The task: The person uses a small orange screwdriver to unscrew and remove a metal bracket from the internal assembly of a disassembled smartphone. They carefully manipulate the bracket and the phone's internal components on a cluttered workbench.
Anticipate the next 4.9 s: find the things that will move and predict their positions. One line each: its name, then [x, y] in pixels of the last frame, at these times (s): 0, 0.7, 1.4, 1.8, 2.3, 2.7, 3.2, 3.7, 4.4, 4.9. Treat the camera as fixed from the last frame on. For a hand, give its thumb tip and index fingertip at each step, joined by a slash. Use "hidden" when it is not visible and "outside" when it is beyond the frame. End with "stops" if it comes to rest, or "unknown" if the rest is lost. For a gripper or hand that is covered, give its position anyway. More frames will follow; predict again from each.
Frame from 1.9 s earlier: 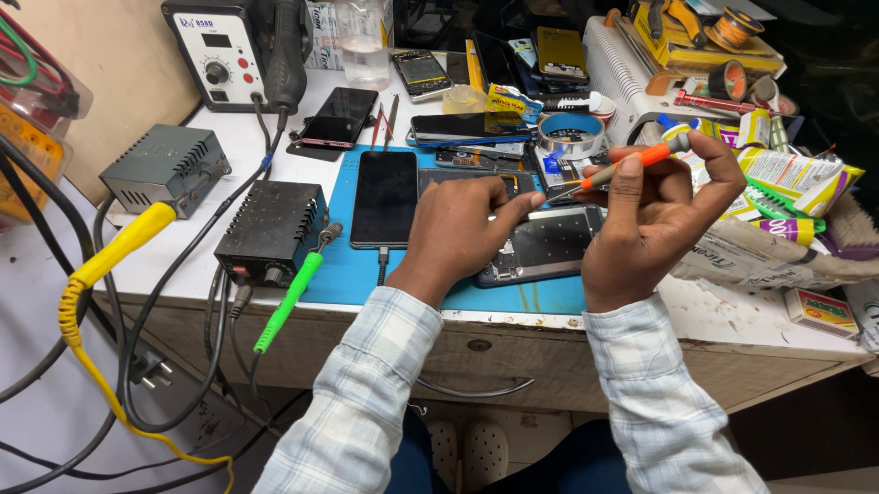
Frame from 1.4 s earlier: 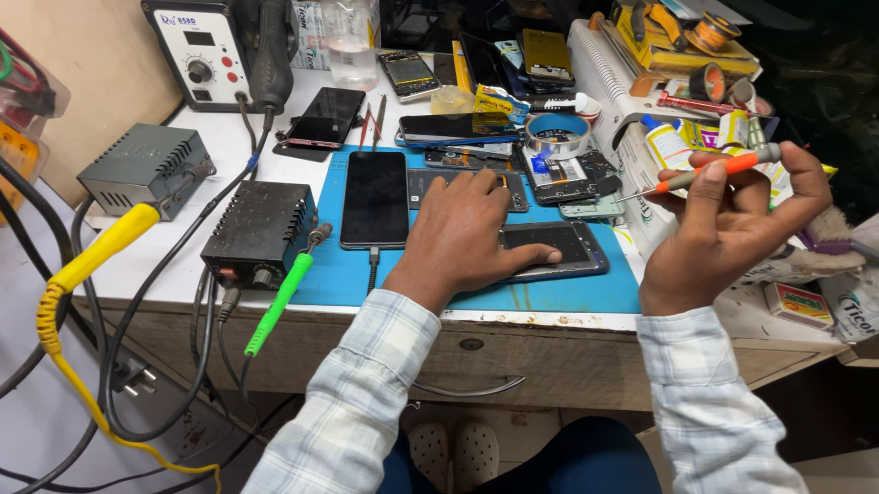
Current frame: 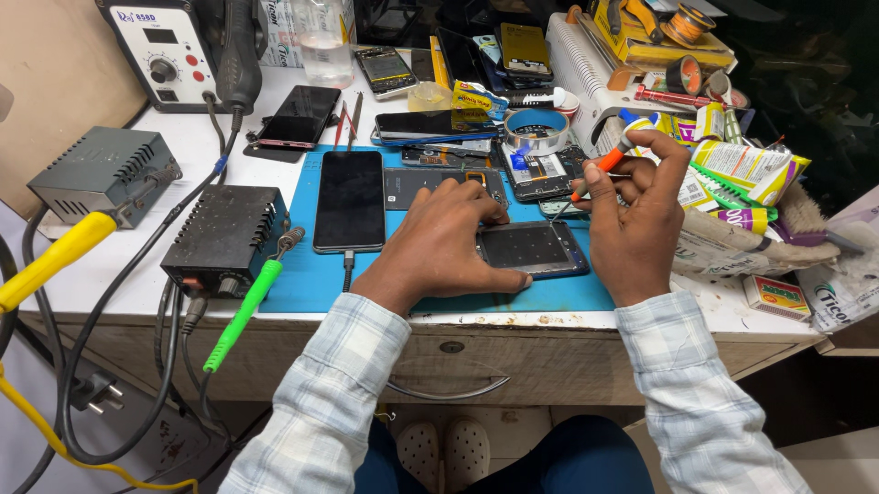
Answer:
small orange screwdriver: [599, 170] [568, 164] [581, 166] [568, 166] [573, 171] [574, 172] [572, 170] [568, 173] [600, 159] [594, 163]
left hand: [518, 291]/[495, 228] [509, 290]/[490, 218] [504, 290]/[489, 223] [503, 286]/[487, 223] [529, 205]/[524, 191] [534, 192]/[542, 184] [544, 230]/[537, 221] [543, 233]/[532, 223] [540, 209]/[531, 207] [536, 209]/[526, 211]
right hand: [594, 167]/[632, 137] [568, 159]/[588, 122] [577, 157]/[607, 128] [584, 162]/[589, 130] [587, 157]/[595, 133] [577, 161]/[594, 131] [589, 163]/[592, 132] [582, 165]/[591, 130] [597, 160]/[644, 114] [592, 162]/[635, 117]

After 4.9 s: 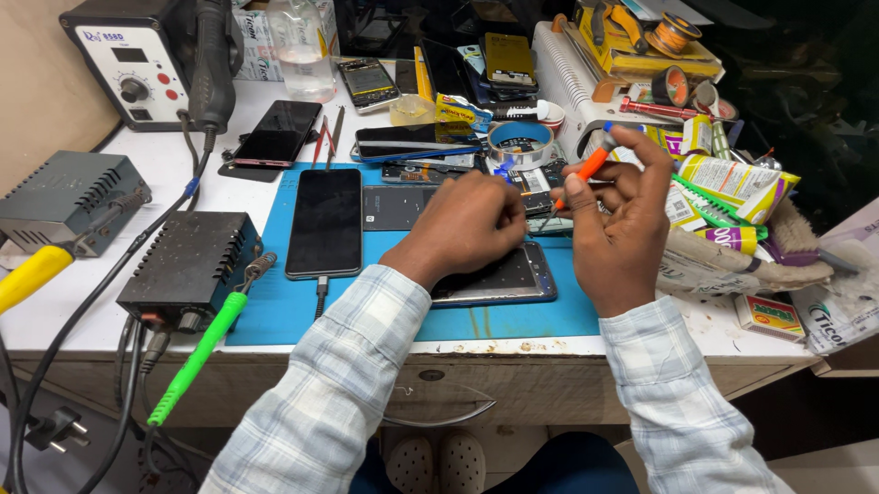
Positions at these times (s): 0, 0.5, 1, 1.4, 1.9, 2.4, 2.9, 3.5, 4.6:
small orange screwdriver: [575, 181] [568, 191] [561, 190] [561, 191] [559, 191] [559, 191] [561, 194] [562, 192] [597, 175]
left hand: [518, 227]/[508, 229] [459, 183]/[455, 182] [465, 183]/[458, 178] [467, 185]/[460, 184] [507, 209]/[504, 206] [512, 228]/[513, 223] [518, 237]/[523, 230] [534, 249]/[529, 237] [525, 249]/[527, 232]
right hand: [573, 180]/[617, 133] [564, 189]/[596, 144] [542, 200]/[580, 146] [550, 197]/[579, 147] [574, 181]/[584, 147] [581, 177]/[584, 148] [579, 173]/[585, 151] [581, 181]/[587, 155] [597, 168]/[648, 141]

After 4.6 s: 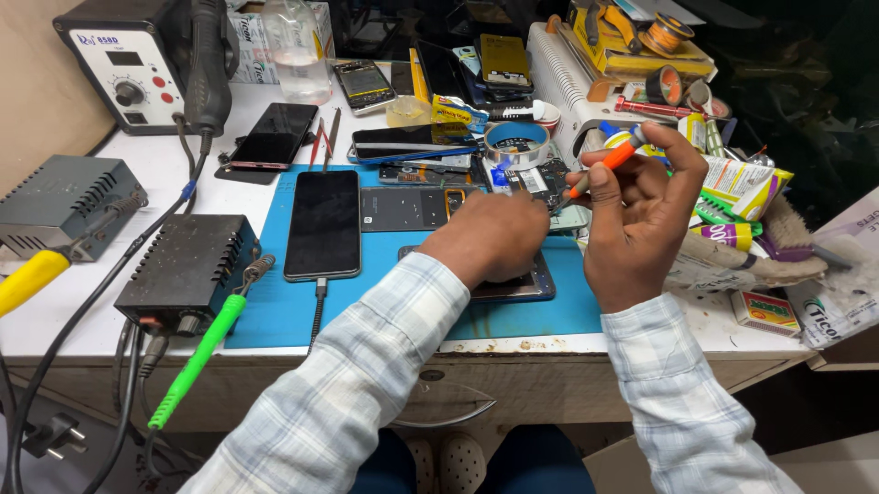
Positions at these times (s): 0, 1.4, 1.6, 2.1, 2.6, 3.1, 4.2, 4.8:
small orange screwdriver: [593, 173] [551, 202] [555, 204] [558, 204] [562, 199] [562, 201] [574, 215] [564, 214]
left hand: [523, 247]/[525, 231] [448, 170]/[441, 173] [443, 180]/[443, 172] [438, 178]/[438, 170] [437, 173]/[441, 164] [532, 269]/[529, 254] [437, 176]/[432, 171] [455, 182]/[438, 194]
right hand: [593, 166]/[643, 139] [553, 198]/[569, 157] [546, 200]/[572, 160] [560, 186]/[581, 156] [554, 191]/[583, 158] [559, 195]/[582, 153] [569, 209]/[602, 166] [574, 213]/[587, 171]

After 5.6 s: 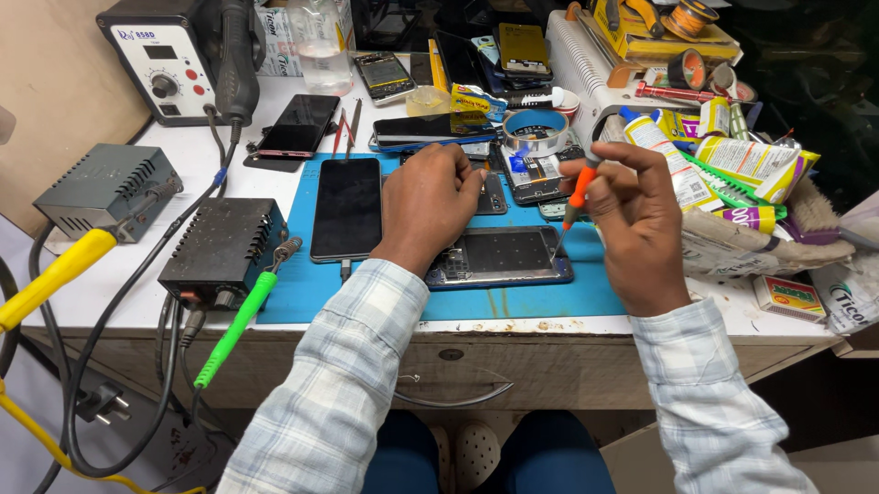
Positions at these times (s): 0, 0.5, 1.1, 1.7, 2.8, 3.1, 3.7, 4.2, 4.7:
small orange screwdriver: [575, 200] [576, 201] [579, 201] [577, 195] [589, 201] [583, 204] [586, 205] [585, 204] [591, 183]
left hand: [481, 174]/[461, 185] [503, 192]/[489, 196] [518, 217]/[506, 211] [533, 264]/[537, 257] [454, 157]/[437, 161] [457, 167]/[440, 151] [658, 415]/[642, 429] [673, 452]/[653, 477] [596, 227]/[573, 278]
right hand: [592, 188]/[602, 156] [597, 184]/[601, 152] [589, 189]/[608, 155] [572, 192]/[606, 148] [589, 187]/[619, 150] [588, 182]/[608, 155] [603, 177]/[613, 152] [586, 185]/[611, 160] [580, 191]/[612, 152]

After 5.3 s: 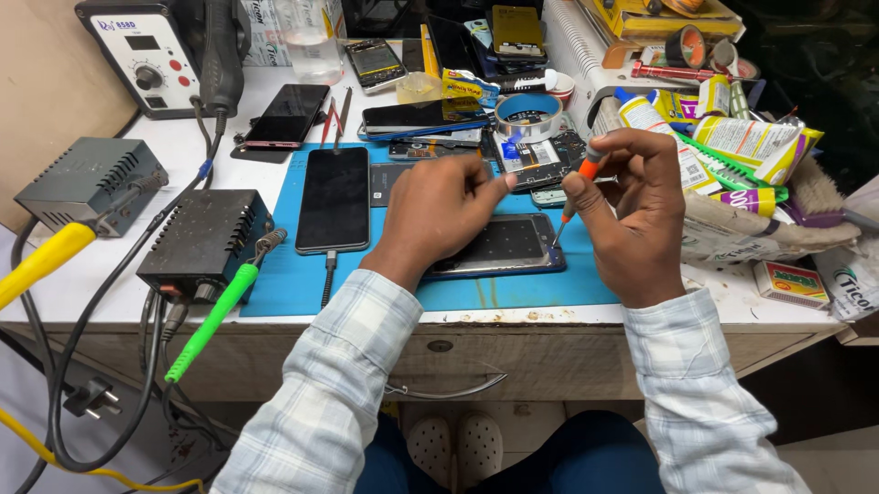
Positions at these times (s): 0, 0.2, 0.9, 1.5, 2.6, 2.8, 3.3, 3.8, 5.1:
small orange screwdriver: [575, 192] [567, 190] [581, 179] [594, 191] [573, 196] [581, 201] [587, 201] [592, 198] [605, 186]
left hand: [510, 177]/[479, 196] [513, 187]/[483, 200] [537, 234]/[544, 225] [464, 170]/[464, 165] [475, 170]/[460, 179] [475, 168]/[459, 177] [477, 170]/[462, 180] [483, 174]/[466, 181] [499, 190]/[486, 191]
right hand: [576, 177]/[597, 147] [583, 171]/[586, 136] [584, 167]/[608, 130] [595, 167]/[626, 133] [577, 183]/[591, 144] [585, 190]/[603, 150] [585, 189]/[618, 149] [593, 190]/[624, 153] [602, 180]/[650, 136]

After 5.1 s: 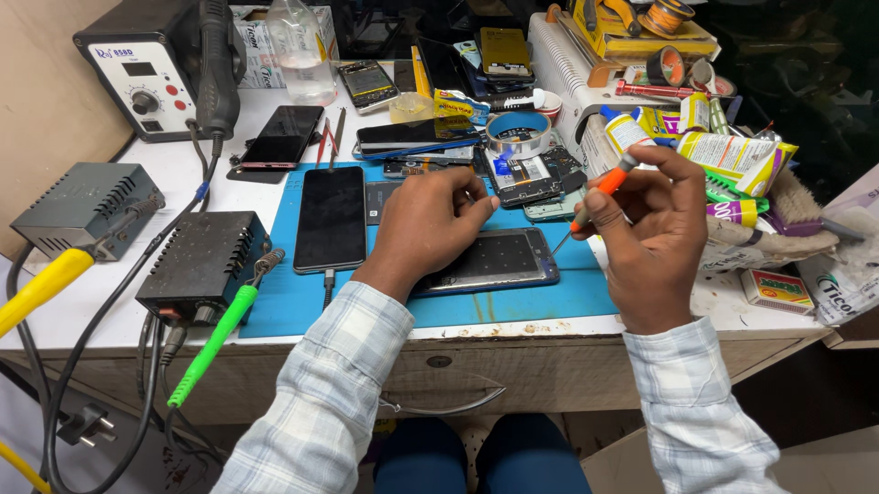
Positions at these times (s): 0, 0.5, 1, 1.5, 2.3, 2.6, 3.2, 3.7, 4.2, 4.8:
small orange screwdriver: [593, 200] [583, 210] [596, 200] [597, 205] [572, 221] [558, 221] [558, 225] [571, 224] [575, 227] [571, 220]
left hand: [492, 205]/[479, 206] [503, 216]/[494, 210] [535, 258]/[531, 228] [492, 206]/[490, 201] [460, 183]/[448, 185] [463, 183]/[450, 187] [465, 183]/[453, 191] [467, 183]/[454, 191] [471, 184]/[458, 191] [475, 173]/[467, 177]
right hand: [591, 195]/[634, 153] [574, 203]/[613, 160] [597, 192]/[647, 157] [599, 194]/[641, 149] [578, 211]/[601, 167] [575, 213]/[579, 172] [581, 215]/[579, 187] [586, 207]/[596, 180] [591, 205]/[610, 176] [597, 192]/[600, 162]

